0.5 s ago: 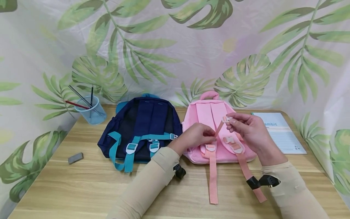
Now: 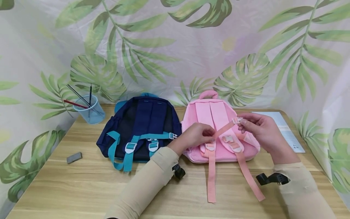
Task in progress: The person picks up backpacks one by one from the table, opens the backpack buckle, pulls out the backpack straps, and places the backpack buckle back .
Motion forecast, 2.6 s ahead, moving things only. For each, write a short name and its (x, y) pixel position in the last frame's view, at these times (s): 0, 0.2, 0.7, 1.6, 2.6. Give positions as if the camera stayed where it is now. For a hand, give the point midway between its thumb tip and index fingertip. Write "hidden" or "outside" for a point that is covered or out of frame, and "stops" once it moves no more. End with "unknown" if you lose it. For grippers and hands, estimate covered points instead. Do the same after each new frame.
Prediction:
pink backpack chest strap with buckle: (226, 128) (229, 130) (231, 136) stops
left hand: (208, 138) (208, 137) (208, 138) (208, 138) (204, 129)
right hand: (230, 120) (235, 123) (242, 131) (240, 136) (243, 130)

